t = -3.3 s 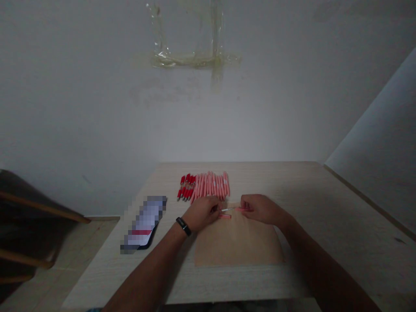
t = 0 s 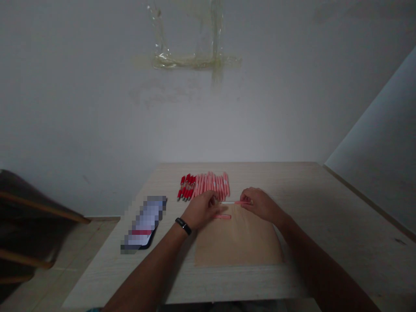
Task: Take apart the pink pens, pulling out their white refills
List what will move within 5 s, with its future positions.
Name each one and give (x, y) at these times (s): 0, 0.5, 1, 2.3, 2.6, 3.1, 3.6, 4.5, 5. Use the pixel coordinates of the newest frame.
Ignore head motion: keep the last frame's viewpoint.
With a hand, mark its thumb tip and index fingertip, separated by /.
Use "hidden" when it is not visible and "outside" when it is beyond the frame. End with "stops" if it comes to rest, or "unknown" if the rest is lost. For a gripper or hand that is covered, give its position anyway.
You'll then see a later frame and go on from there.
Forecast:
pink pen: (240, 203) (244, 203) (242, 202) (233, 206) (232, 205) stops
pink pen barrel: (222, 217) (222, 213) (219, 207) hidden hidden hidden hidden hidden hidden
left hand: (224, 209)/(218, 203) (222, 213)/(219, 213) (218, 210)/(216, 210) (220, 209)/(221, 209) stops
right hand: (243, 205)/(243, 204) (246, 204)/(247, 203) (245, 203)/(247, 202) (236, 208)/(238, 207) stops

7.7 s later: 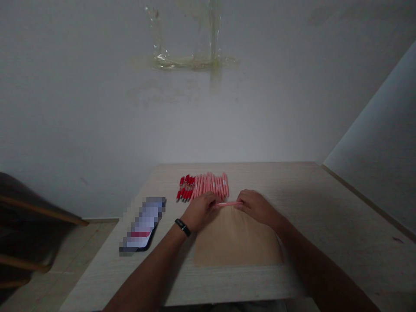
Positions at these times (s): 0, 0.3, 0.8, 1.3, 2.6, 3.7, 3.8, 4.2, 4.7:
left hand: (219, 207)/(221, 206) (218, 207)/(219, 209) (217, 208)/(220, 210) (217, 208)/(219, 210) (222, 203)/(221, 189) (218, 208)/(218, 206) (217, 207)/(217, 206) (221, 208)/(220, 207) (227, 213)/(228, 209)
right hand: (235, 206)/(240, 208) (235, 208)/(240, 209) (234, 210)/(240, 210) (234, 210)/(240, 210) (233, 212)/(233, 213) (241, 202)/(243, 203) (242, 203)/(243, 204) (242, 206)/(241, 207) (242, 194)/(239, 191)

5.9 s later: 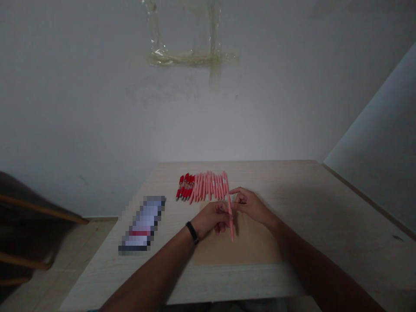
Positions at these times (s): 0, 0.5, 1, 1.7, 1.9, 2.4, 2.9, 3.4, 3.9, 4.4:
pink pen: (231, 215) (232, 217) (231, 215) (230, 213) (230, 211) (237, 199) (236, 208) (235, 208) (240, 206) (241, 200)
left hand: (234, 219)/(231, 217) (235, 218)/(231, 216) (235, 218)/(231, 216) (233, 216)/(230, 212) (232, 214)/(230, 211) (229, 214)/(228, 216) (212, 215)/(215, 211) (210, 215)/(216, 210) (209, 214)/(215, 211) (217, 214)/(218, 209)
right hand: (231, 206)/(230, 195) (232, 207)/(230, 197) (232, 206)/(231, 196) (233, 202)/(231, 194) (231, 204)/(230, 201) (238, 197)/(239, 197) (227, 217)/(228, 216) (228, 217)/(228, 217) (235, 214)/(235, 214) (233, 206)/(235, 206)

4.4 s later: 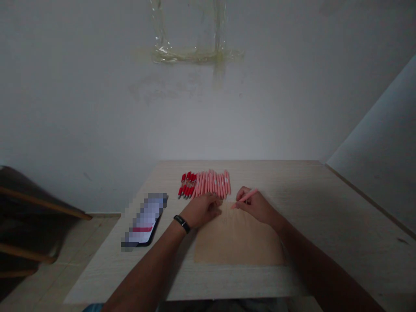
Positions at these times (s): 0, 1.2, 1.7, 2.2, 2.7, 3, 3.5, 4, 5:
pink pen: (244, 198) (233, 206) (233, 208) (232, 206) (232, 208) (233, 210) (231, 208) (235, 206) (267, 195)
left hand: (220, 213)/(220, 207) (238, 211)/(235, 213) (238, 213)/(236, 214) (237, 213)/(234, 213) (238, 213)/(235, 213) (238, 214)/(235, 214) (236, 216)/(231, 213) (238, 211)/(233, 217) (228, 209)/(224, 210)
right hand: (236, 205)/(238, 205) (236, 197)/(235, 185) (236, 199)/(235, 188) (236, 200)/(235, 186) (236, 200)/(234, 187) (235, 200)/(234, 189) (231, 201)/(231, 187) (236, 198)/(234, 187) (265, 188)/(264, 184)

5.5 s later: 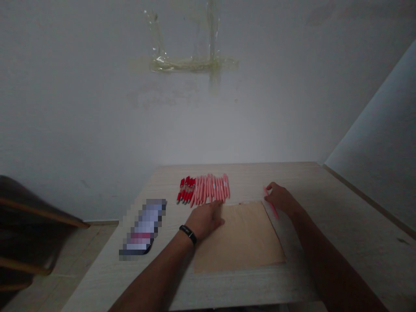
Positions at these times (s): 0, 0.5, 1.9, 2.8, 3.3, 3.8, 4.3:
pink pen: (227, 186) (227, 186) (227, 186) (228, 186) (238, 185) stops
left hand: (222, 222)/(223, 203) (223, 217)/(222, 202) (223, 212)/(222, 206) (223, 212)/(222, 206) (222, 212)/(222, 206) (224, 213)/(223, 205) (222, 210)/(223, 200)
right hand: (269, 197)/(268, 190) (266, 199)/(267, 191) (252, 194)/(252, 194) (232, 206)/(231, 199) (236, 202)/(236, 197) (247, 195)/(244, 194) (249, 194)/(246, 192)

